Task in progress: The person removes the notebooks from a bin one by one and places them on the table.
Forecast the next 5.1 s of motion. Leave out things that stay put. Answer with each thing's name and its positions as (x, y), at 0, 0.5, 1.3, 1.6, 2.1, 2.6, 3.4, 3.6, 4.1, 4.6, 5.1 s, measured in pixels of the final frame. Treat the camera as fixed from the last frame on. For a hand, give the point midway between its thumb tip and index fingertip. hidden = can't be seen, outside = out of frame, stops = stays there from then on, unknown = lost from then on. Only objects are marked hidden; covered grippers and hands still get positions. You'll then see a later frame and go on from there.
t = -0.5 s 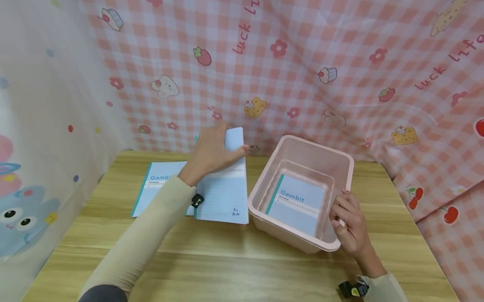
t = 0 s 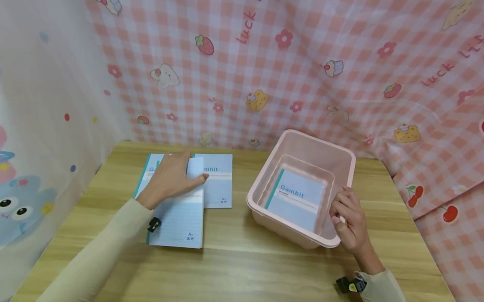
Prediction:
light blue Gambit notebook: (178, 201) (149, 233) (139, 250) (140, 256) stops
left hand: (201, 170) (176, 202) (172, 213) (167, 212) (177, 191) (215, 168) (267, 153) (281, 151) (313, 148) (330, 153) (327, 166)

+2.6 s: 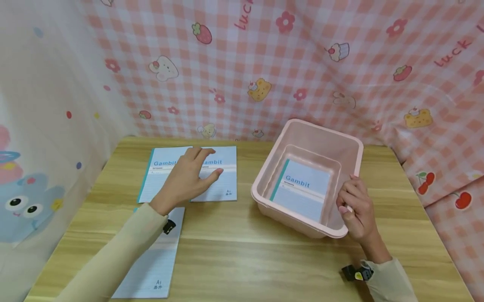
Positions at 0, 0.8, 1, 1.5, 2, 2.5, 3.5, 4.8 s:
left hand: (218, 161) (270, 145) (285, 142) (318, 139) (335, 143) (332, 156) (323, 167) (324, 170)

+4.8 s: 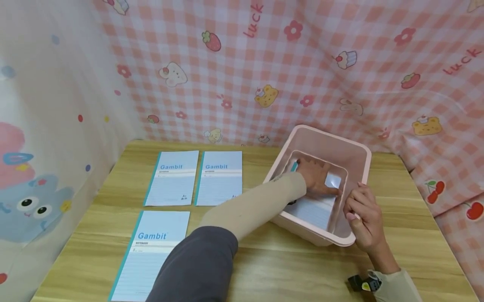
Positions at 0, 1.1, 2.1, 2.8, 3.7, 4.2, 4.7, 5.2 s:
light blue Gambit notebook: (311, 195) (313, 188) (323, 159) (301, 148) (239, 185) (222, 214) (213, 233) (208, 246)
left hand: (330, 176) (330, 169) (347, 125) (321, 111) (257, 151) (240, 181) (235, 199) (235, 212)

